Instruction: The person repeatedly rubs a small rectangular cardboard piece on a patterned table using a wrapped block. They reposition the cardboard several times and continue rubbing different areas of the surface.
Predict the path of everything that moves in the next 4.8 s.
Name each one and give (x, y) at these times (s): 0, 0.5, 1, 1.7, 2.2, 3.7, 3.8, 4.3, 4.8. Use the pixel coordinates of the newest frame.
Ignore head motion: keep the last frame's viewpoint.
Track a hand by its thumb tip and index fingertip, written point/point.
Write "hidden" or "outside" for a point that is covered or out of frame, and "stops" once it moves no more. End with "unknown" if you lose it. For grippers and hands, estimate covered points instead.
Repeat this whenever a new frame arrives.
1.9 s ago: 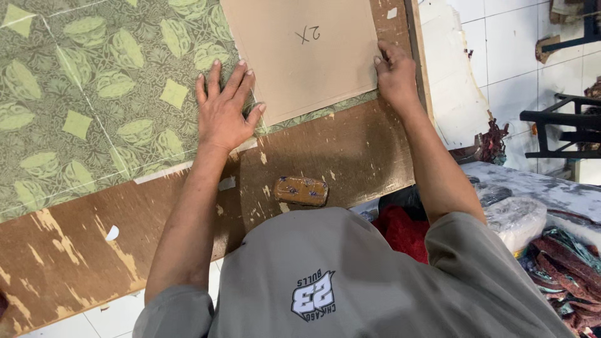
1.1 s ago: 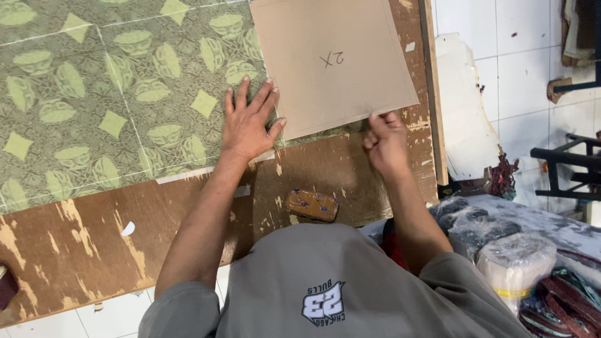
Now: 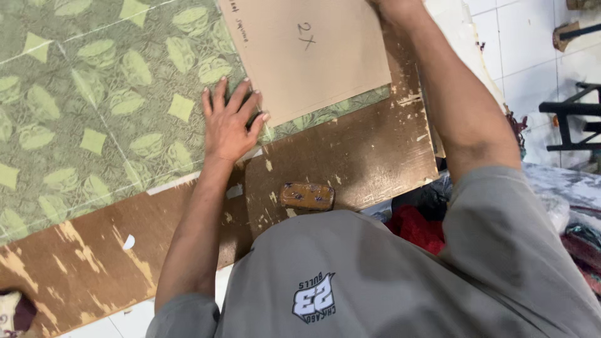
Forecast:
brown cardboard template marked 2X: (306, 38) (297, 41) (299, 42) (306, 25) (304, 41) (299, 45) (299, 45) (302, 44) (305, 46)
small white tailor's chalk: hidden hidden hidden (349, 106) (353, 117) (413, 85) (415, 84) hidden hidden
left hand: (264, 115)/(257, 98) (267, 120)/(255, 101) (265, 119)/(254, 101) (257, 114)/(253, 88) (250, 116)/(255, 97) (268, 122)/(259, 100) (269, 122)/(259, 98) (269, 119)/(260, 99) (263, 119)/(259, 104)
right hand: outside/(362, 1) (351, 5)/(367, 3) (357, 2)/(363, 3) (343, 83)/(345, 86) (342, 97)/(344, 99) (410, 67)/(406, 67) (413, 67)/(408, 64) (389, 75)/(391, 75) (383, 81)/(388, 77)

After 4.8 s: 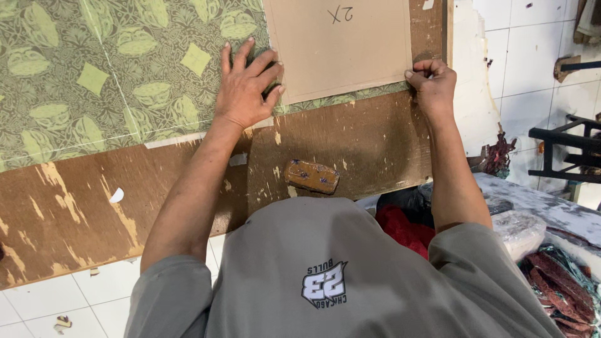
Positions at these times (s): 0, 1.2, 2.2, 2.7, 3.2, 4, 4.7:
brown tape-wrapped block: (312, 177) (312, 177) (308, 175) (329, 123) (347, 25) (364, 35) (364, 35)
right hand: (407, 72)/(413, 69) (405, 72)/(408, 71) (311, 196)/(305, 159) (325, 148)/(335, 108) (337, 50)/(364, 8) unknown

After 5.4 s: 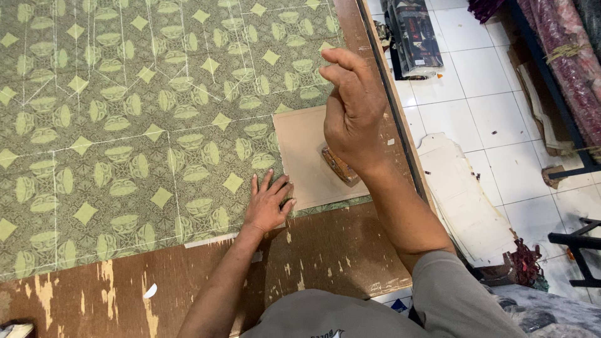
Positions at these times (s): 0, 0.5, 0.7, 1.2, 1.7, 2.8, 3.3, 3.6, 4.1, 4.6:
right hand: (340, 85)/(323, 70) (339, 95)/(324, 77) (344, 96)/(328, 79) (361, 111)/(347, 93) (366, 118)/(353, 100) (370, 131)/(356, 118) (329, 226)/(320, 221) (327, 241)/(320, 235) (331, 207)/(316, 191) (329, 143)/(279, 102)

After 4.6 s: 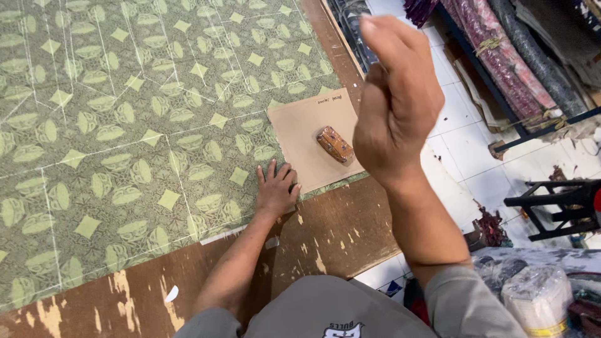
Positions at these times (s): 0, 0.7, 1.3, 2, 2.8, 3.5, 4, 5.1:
right hand: (384, 74)/(370, 28) (408, 138)/(404, 125) (421, 151)/(417, 140) (383, 127)/(372, 108) (402, 142)/(396, 130) (389, 137)/(378, 121) (366, 143)/(353, 136) (316, 235)/(299, 229)

